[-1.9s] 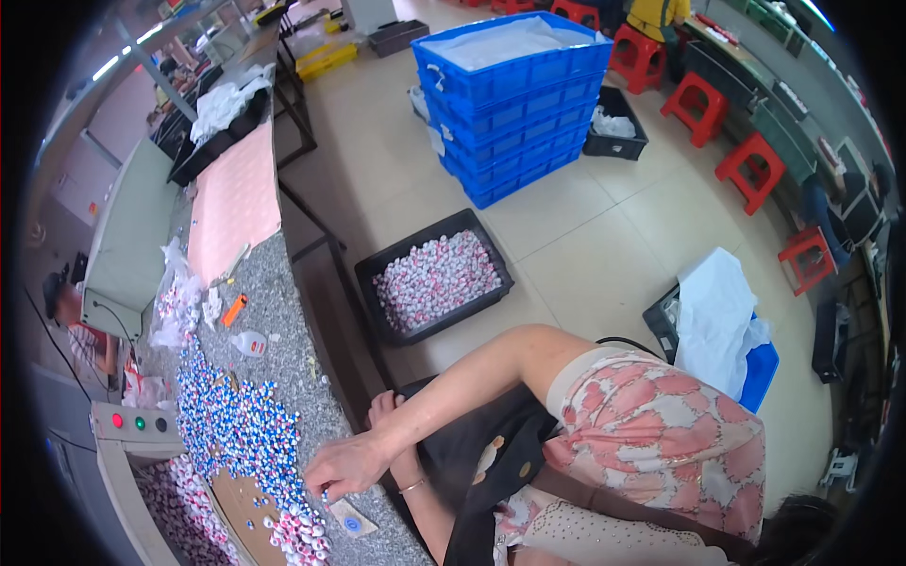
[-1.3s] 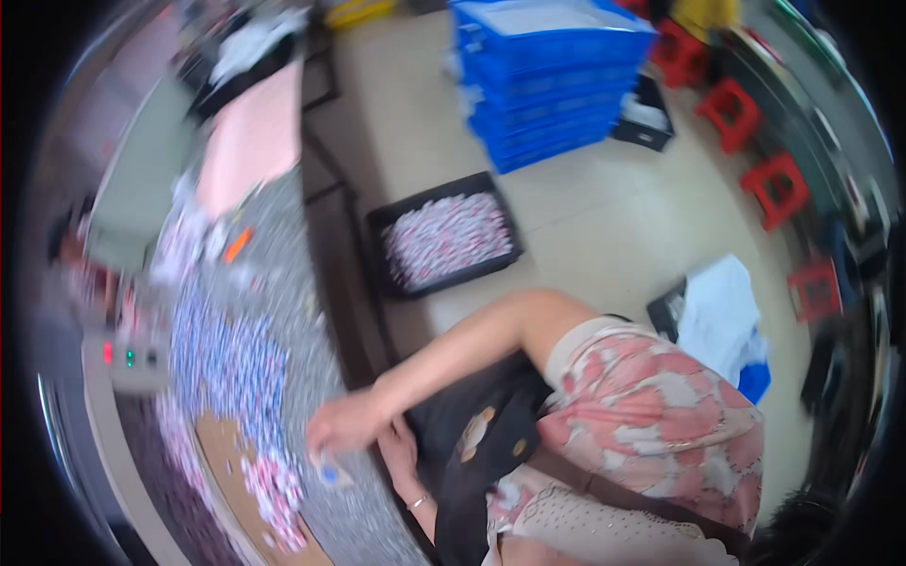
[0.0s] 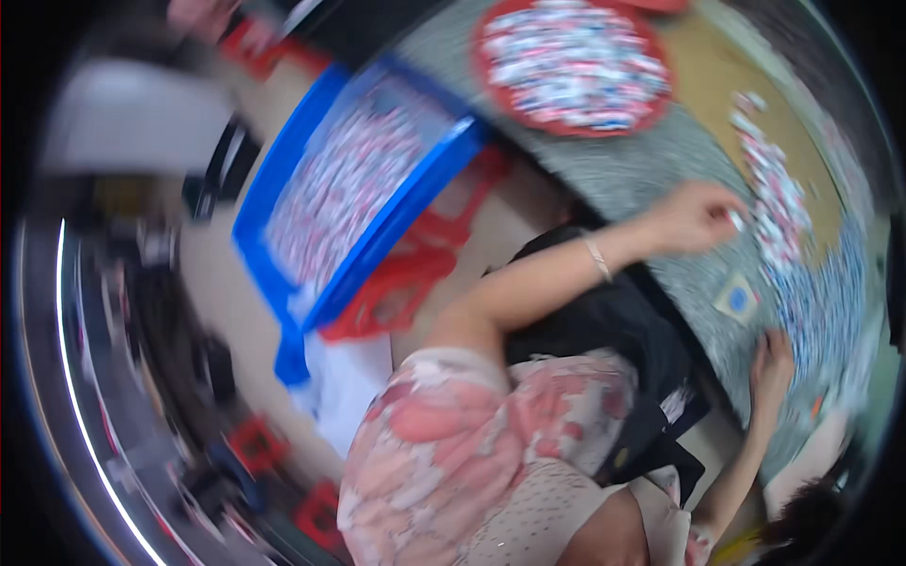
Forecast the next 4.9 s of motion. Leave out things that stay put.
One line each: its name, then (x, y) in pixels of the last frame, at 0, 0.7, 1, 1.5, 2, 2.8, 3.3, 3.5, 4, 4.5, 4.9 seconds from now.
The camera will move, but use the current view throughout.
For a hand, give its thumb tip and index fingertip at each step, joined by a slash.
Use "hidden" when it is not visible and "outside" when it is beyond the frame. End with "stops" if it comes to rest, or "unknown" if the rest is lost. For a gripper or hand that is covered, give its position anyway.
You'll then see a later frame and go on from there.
white and pink toy head: (736, 219) (714, 249) (664, 247) (685, 251) (699, 269) (699, 293) hidden hidden hidden hidden hidden
small blue and white toy body: hidden hidden (754, 330) (724, 299) (732, 299) (707, 302) hidden hidden hidden hidden hidden
white and pink toy head: hidden hidden hidden hidden hidden hidden hidden hidden (731, 234) (724, 287) (700, 276)
left hand: (728, 233)/(737, 218) (706, 272)/(717, 243) (655, 260)/(672, 234) (675, 265)/(694, 241) (688, 280)/(710, 257) (701, 293)/(710, 297) (679, 169)/(699, 155) (741, 232)/(751, 229) (723, 242)/(745, 230) (718, 303)/(734, 282) (694, 289)/(704, 270)
right hand: (765, 343)/(766, 334) (780, 332)/(781, 328) (752, 334)/(758, 326) (730, 321)/(731, 304) (733, 311)/(738, 298) (707, 311)/(709, 298) (750, 286)/(753, 277) (747, 281)/(751, 270) (765, 317)/(771, 300) (751, 353)/(752, 343) (750, 346)/(751, 337)

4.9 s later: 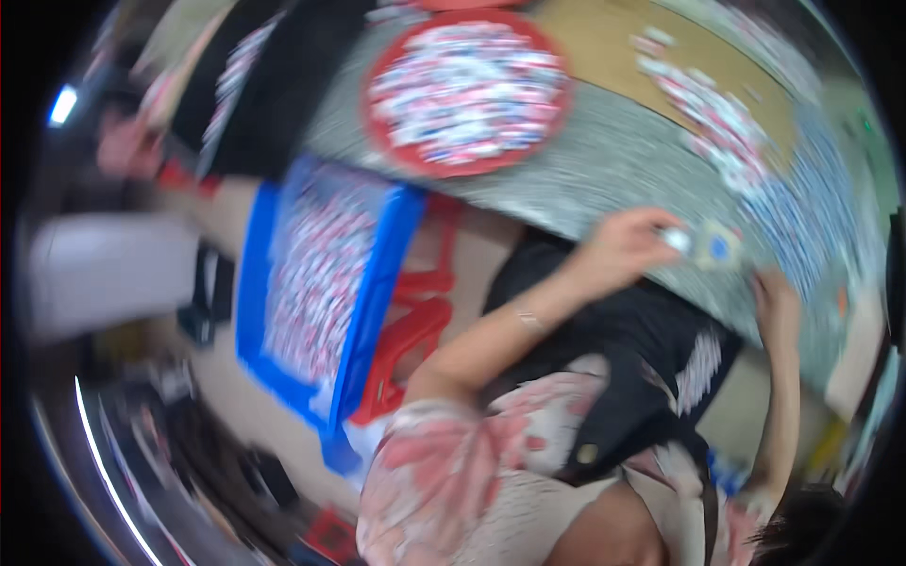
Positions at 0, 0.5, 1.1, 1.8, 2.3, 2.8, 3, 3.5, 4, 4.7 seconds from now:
white and pink toy head: (677, 241) (665, 233) (697, 264) (548, 112) hidden hidden hidden hidden hidden hidden
small blue and white toy body: hidden (712, 251) (714, 263) (557, 113) hidden hidden hidden hidden hidden hidden
white and pink toy head: hidden (697, 145) (697, 145) (697, 145) (678, 191) (651, 245) (662, 250) (685, 246) (698, 286) hidden
small blue and white toy body: hidden hidden hidden hidden hidden (742, 277) (720, 253) (723, 252) (705, 290) hidden
left hand: (675, 257)/(679, 233) (661, 252)/(670, 219) (689, 275)/(705, 250) (543, 124)/(550, 93) (685, 154)/(693, 137) (645, 254)/(659, 231) (649, 254)/(663, 226) (675, 266)/(685, 235) (688, 287)/(709, 274) (609, 135)/(619, 103)
right hand: (756, 282)/(755, 273) (721, 264)/(719, 251) (716, 272)/(709, 264) (744, 219)/(742, 210) (744, 232)/(743, 216) (745, 285)/(747, 274) (728, 272)/(728, 258) (730, 260)/(731, 248) (714, 297)/(716, 279) (756, 239)/(755, 229)

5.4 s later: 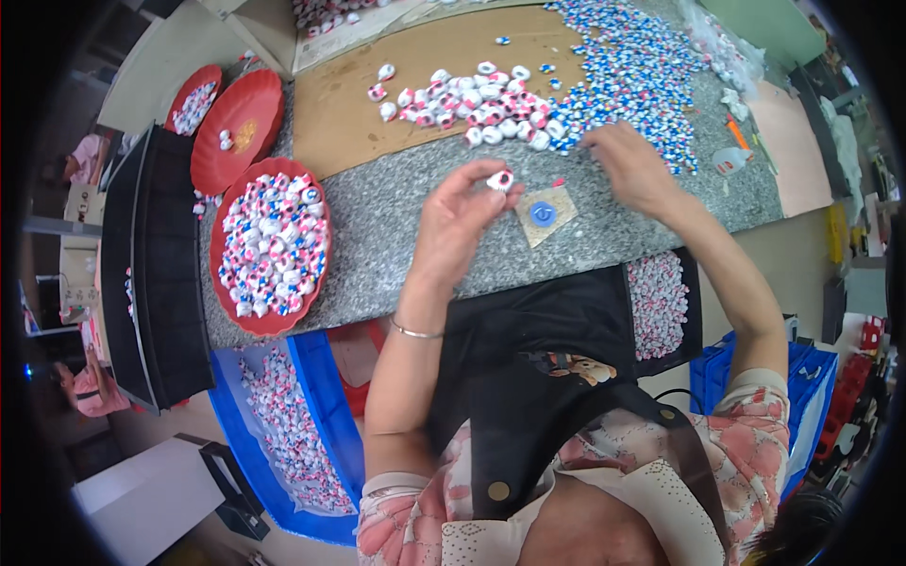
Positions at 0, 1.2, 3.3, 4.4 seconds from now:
white and pink toy head: (500, 181) (496, 252) hidden hidden
white and pink toy head: (474, 136) (474, 136) (470, 137) (497, 241)
left hand: (503, 196)/(503, 167) (506, 269)/(501, 234) (477, 152)/(470, 130) (508, 256)/(496, 226)
right hand: (597, 152)/(585, 143) (567, 222)/(547, 211) (607, 198)/(600, 187) (562, 215)/(553, 206)

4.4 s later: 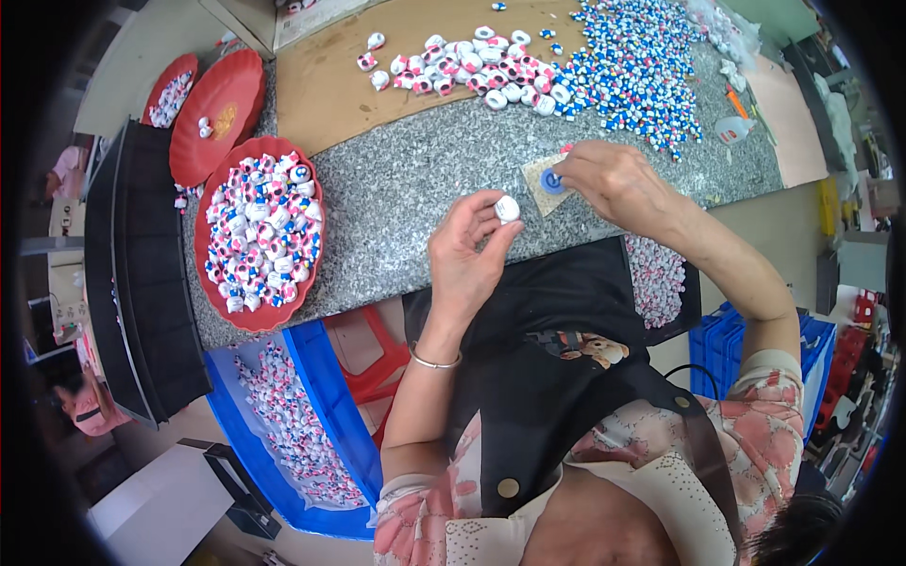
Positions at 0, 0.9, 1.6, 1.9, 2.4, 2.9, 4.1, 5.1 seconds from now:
small blue and white toy body: (556, 180) (508, 220) hidden hidden hidden hidden hidden hidden
white and pink toy head: hidden hidden hidden hidden (483, 150) (480, 194) (482, 217) (511, 202)
small blue and white toy body: hidden hidden hidden hidden (613, 161) (614, 156) (612, 179) (551, 176)
left hand: (517, 226)/(503, 195) (470, 228)/(477, 203) (494, 110)/(492, 93) (489, 110)/(498, 97) (479, 160)/(482, 133) (483, 209)/(473, 171) (497, 231)/(481, 200) (520, 218)/(509, 191)
right hand: (572, 181)/(562, 172) (543, 212)/(535, 201) (623, 151)/(604, 134) (624, 156)/(605, 137) (623, 164)/(612, 153) (617, 160)/(612, 150) (620, 184)/(616, 174) (564, 181)/(557, 171)

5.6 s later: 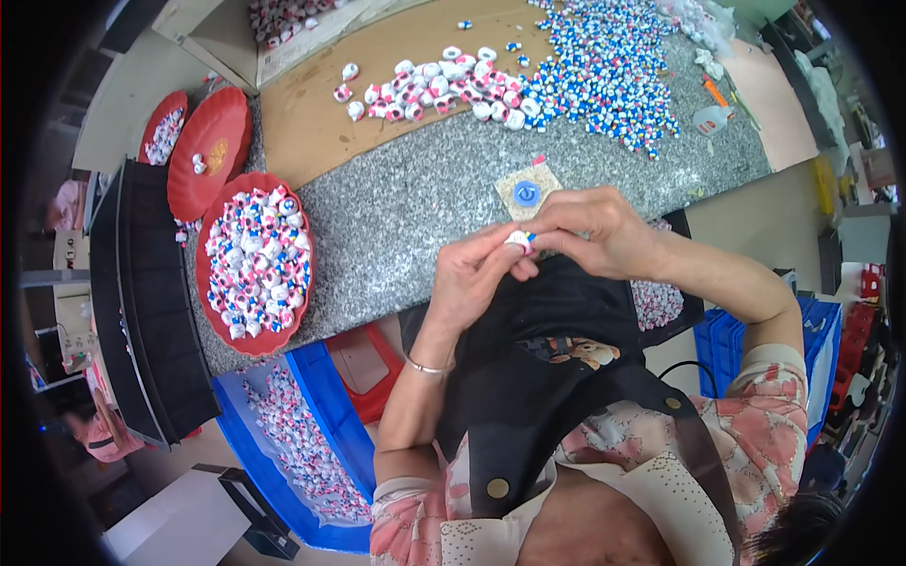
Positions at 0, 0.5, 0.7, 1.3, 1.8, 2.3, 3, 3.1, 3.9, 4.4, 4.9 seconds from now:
white and pink toy head: hidden hidden hidden (492, 162) (470, 236) (480, 228) (518, 232) (519, 244) hidden hidden hidden
small blue and white toy body: hidden hidden hidden (590, 159) (576, 184) (521, 193) (529, 220) (531, 241) hidden hidden hidden
white and pink toy head: hidden hidden hidden (463, 121) (463, 121) (463, 121) (463, 121) (463, 121) (463, 121) (489, 188) (461, 239)
small blue and white toy body: hidden hidden hidden hidden hidden hidden hidden hidden hidden (594, 187) (571, 185)
left hand: (515, 248)/(525, 221) (288, 244)/(268, 221) (418, 180)/(412, 160) (500, 177)/(497, 151) (477, 252)/(470, 215) (487, 243)/(474, 213) (517, 243)/(517, 211) (517, 246)/(529, 224) (439, 157)/(430, 138) (482, 195)/(484, 166) (464, 254)/(455, 218)
right hand: (539, 240)/(528, 230) (554, 128)/(544, 119) (553, 136)/(539, 124) (599, 167)/(592, 159) (589, 182)/(585, 176) (549, 194)/(540, 191) (535, 224)/(529, 222) (536, 243)/(530, 237) (546, 130)/(533, 122) (603, 194)/(598, 185) (579, 190)/(574, 180)

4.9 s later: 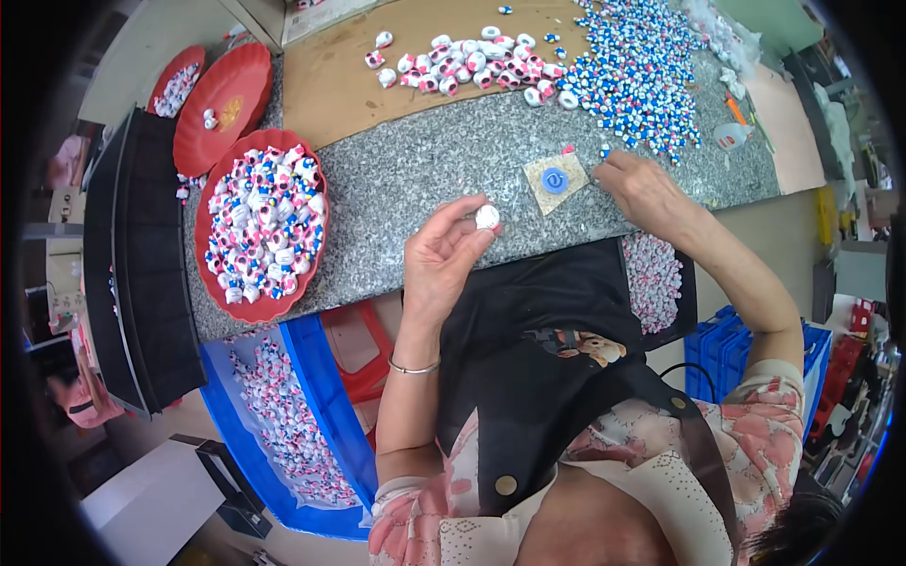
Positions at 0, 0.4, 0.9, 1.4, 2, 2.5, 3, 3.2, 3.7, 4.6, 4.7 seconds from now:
white and pink toy head: (487, 218) (498, 208) (522, 201) (541, 228) hidden hidden hidden hidden hidden hidden hidden
small blue and white toy body: (596, 180) (550, 182) (554, 180) (554, 223) hidden hidden hidden hidden hidden hidden hidden
white and pink toy head: hidden hidden hidden hidden hidden (524, 113) (465, 250) (491, 237) (512, 203) (482, 232) (382, 230)
small blue and white toy body: (604, 150) (604, 150) (604, 150) (604, 150) (607, 164) (609, 174) (603, 170) (552, 180) (556, 178) (497, 223) (399, 218)
left hand: (487, 234)/(481, 196) (503, 226)/(495, 191) (529, 216)/(520, 188) (534, 231)/(550, 210) (360, 167)/(349, 136) (525, 119)/(522, 101) (477, 260)/(471, 228) (495, 251)/(489, 210) (521, 221)/(513, 191) (470, 235)/(489, 213) (380, 241)/(386, 215)
right hand: (604, 185)/(600, 175) (568, 187)/(559, 178) (563, 185)/(560, 179) (559, 226)/(553, 218) (606, 166)/(599, 154) (624, 186)/(609, 176) (606, 174)/(602, 164) (577, 184)/(565, 173) (568, 182)/(562, 169) (504, 231)/(484, 217) (447, 229)/(426, 215)

